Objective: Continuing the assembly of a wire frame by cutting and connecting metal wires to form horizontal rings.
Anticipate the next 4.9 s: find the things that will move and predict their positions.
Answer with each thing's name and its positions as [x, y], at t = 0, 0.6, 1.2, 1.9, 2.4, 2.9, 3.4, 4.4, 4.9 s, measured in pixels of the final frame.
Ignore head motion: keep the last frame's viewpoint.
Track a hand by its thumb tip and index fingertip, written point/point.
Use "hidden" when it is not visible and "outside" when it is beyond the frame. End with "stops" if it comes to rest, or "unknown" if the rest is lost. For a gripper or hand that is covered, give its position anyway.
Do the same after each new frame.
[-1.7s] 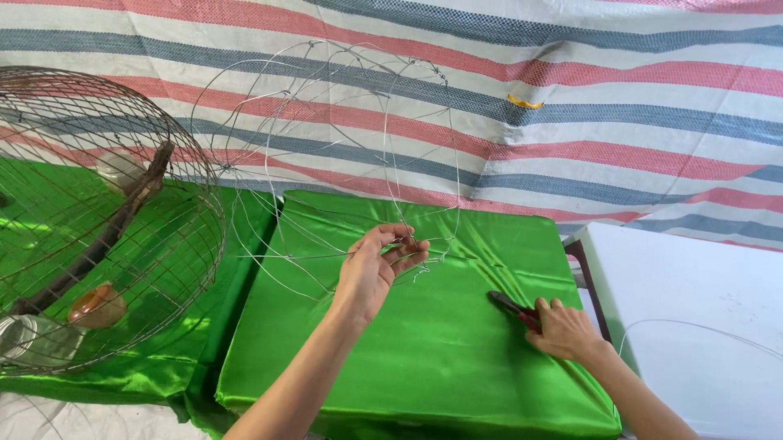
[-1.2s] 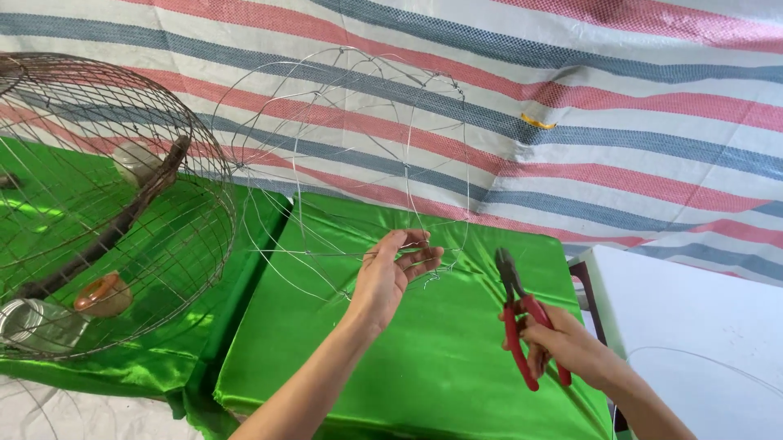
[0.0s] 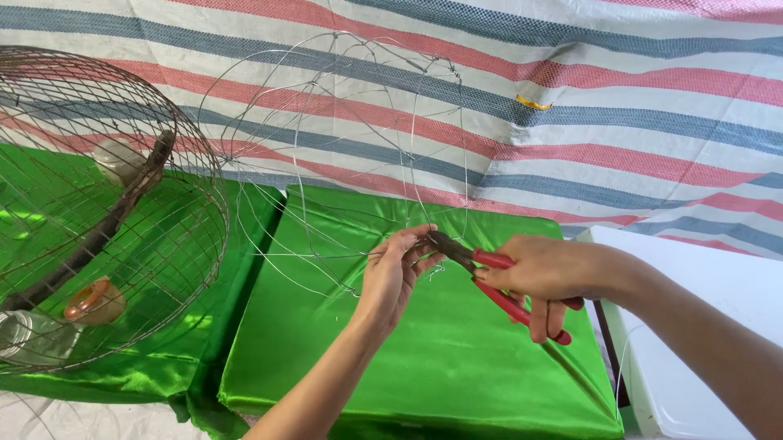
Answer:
red-handled cutting pliers: [489, 273] [492, 272] [479, 283] [469, 281] [467, 286] [463, 295] [479, 302] [433, 306] [434, 287]
silver wire dome frame: [343, 159] [344, 157] [347, 158] [349, 160] [351, 161] [354, 166] [348, 169] [358, 159] [359, 154]
left hand: [412, 239]/[429, 229] [425, 241]/[425, 219] [419, 240]/[426, 233] [419, 242]/[427, 237] [419, 249]/[424, 240] [419, 250]/[424, 244] [413, 246]/[419, 251] [415, 244]/[423, 235] [415, 232]/[424, 213]
right hand: [488, 279]/[499, 301] [489, 279]/[502, 302] [468, 291]/[478, 318] [475, 297]/[485, 319] [463, 299]/[483, 321] [459, 310]/[474, 325] [475, 315]/[484, 331] [423, 311]/[420, 327] [426, 290]/[422, 300]

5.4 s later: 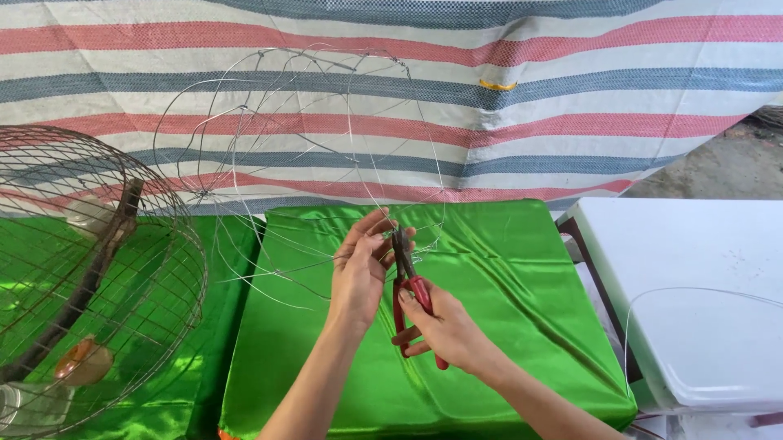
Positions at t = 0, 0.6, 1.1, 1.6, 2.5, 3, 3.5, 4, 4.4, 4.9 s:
left hand: [382, 236]/[387, 215] [386, 235]/[390, 212] [390, 238]/[392, 213] [392, 240]/[393, 214] [398, 240]/[396, 244] [395, 238]/[391, 246] stops
right hand: [398, 295]/[396, 301] [404, 293]/[405, 307] [405, 288]/[407, 311] [404, 291]/[406, 309] [407, 295]/[413, 316] [419, 291]/[408, 302] [412, 292]/[427, 314] [407, 296]/[415, 315] stops

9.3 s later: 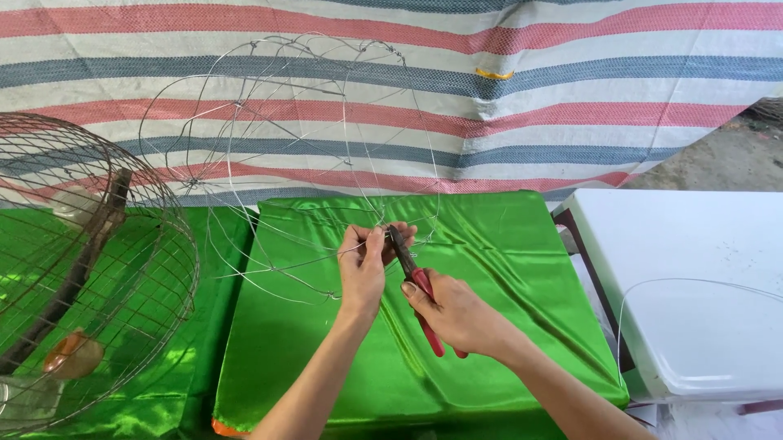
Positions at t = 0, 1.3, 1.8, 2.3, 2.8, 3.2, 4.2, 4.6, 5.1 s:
red-handled cutting pliers: [418, 282] [418, 284] [421, 283] [423, 283] [425, 286] [421, 285] [415, 291] [413, 291] [463, 270]
silver wire dome frame: [297, 163] [298, 163] [299, 162] [299, 163] [299, 164] [300, 165] [301, 167] [301, 165] [297, 179]
left hand: [377, 227]/[380, 239] [378, 228]/[380, 240] [378, 227]/[382, 238] [384, 231]/[387, 235] [386, 232]/[391, 238] [386, 233]/[392, 243] [383, 234]/[392, 243] [381, 232]/[389, 241] [370, 252]/[377, 259]
right hand: [411, 282]/[417, 301] [412, 282]/[421, 305] [411, 280]/[418, 306] [414, 284]/[421, 308] [418, 286]/[424, 309] [412, 283]/[419, 306] [407, 287]/[417, 313] [399, 284]/[412, 311] [459, 292]/[464, 291]

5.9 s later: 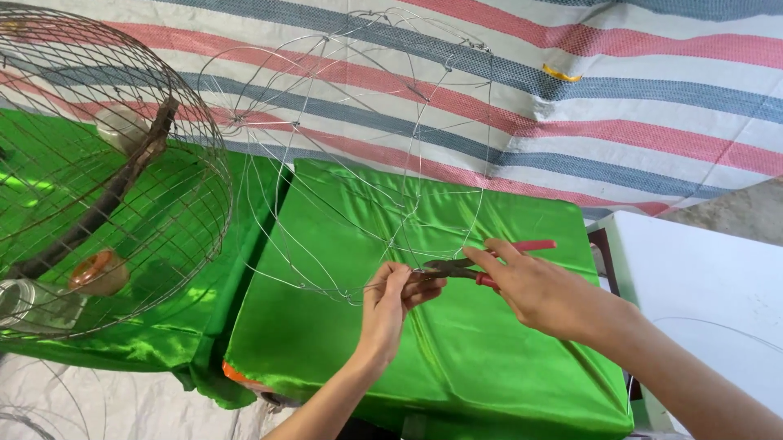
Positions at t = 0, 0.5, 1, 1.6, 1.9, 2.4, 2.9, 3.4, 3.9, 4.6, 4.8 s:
red-handled cutting pliers: [482, 265] [468, 259] [474, 255] [469, 258] [466, 255] [467, 249] [465, 245] [458, 246] [458, 250] stops
left hand: [406, 266]/[411, 278] [415, 274]/[412, 280] [411, 269]/[412, 284] [421, 277]/[418, 281] [423, 278]/[429, 272] [422, 277]/[432, 272] [423, 279]/[429, 275] [417, 287]/[425, 281] [415, 290]/[426, 285] stops
right hand: [509, 291]/[467, 251] [499, 288]/[457, 253] [503, 280]/[459, 250] [496, 276]/[469, 261] [491, 274]/[464, 261] [461, 270]/[457, 255] [459, 272]/[454, 237] [457, 263]/[449, 238] [448, 265]/[450, 239] [452, 275]/[451, 236] [456, 278]/[456, 244]

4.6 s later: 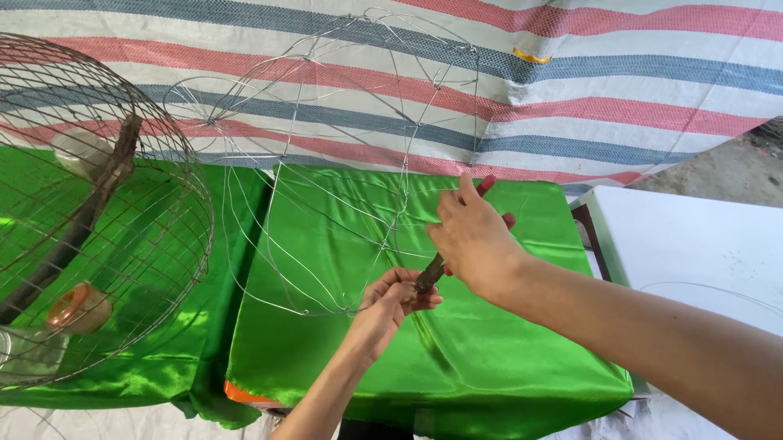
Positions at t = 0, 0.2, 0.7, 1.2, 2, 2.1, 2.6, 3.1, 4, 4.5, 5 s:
red-handled cutting pliers: [455, 243] [456, 245] [452, 243] [458, 246] [566, 241] [563, 247] [557, 264] [552, 268] stops
silver wire dome frame: [338, 160] [338, 160] [338, 160] [340, 161] [348, 170] [344, 166] [362, 170] [372, 172] [434, 175] [419, 187] [433, 188]
left hand: [416, 286]/[423, 282] [415, 285]/[422, 283] [409, 284]/[423, 278] [410, 285]/[423, 281] [408, 290]/[418, 284] [402, 288]/[415, 283] [404, 292]/[423, 298] [435, 291]/[453, 304] [491, 313]/[493, 327] [508, 316]/[505, 322] [517, 338]/[516, 330]
right hand: [451, 266]/[445, 228] [455, 269]/[451, 235] [456, 271]/[436, 233] [455, 272]/[438, 232] [555, 247]/[560, 236] [544, 254]/[559, 247] [533, 268]/[556, 259] [534, 268]/[555, 259] [546, 249]/[564, 245] [394, 134]/[421, 11] [456, 76]/[456, 100]

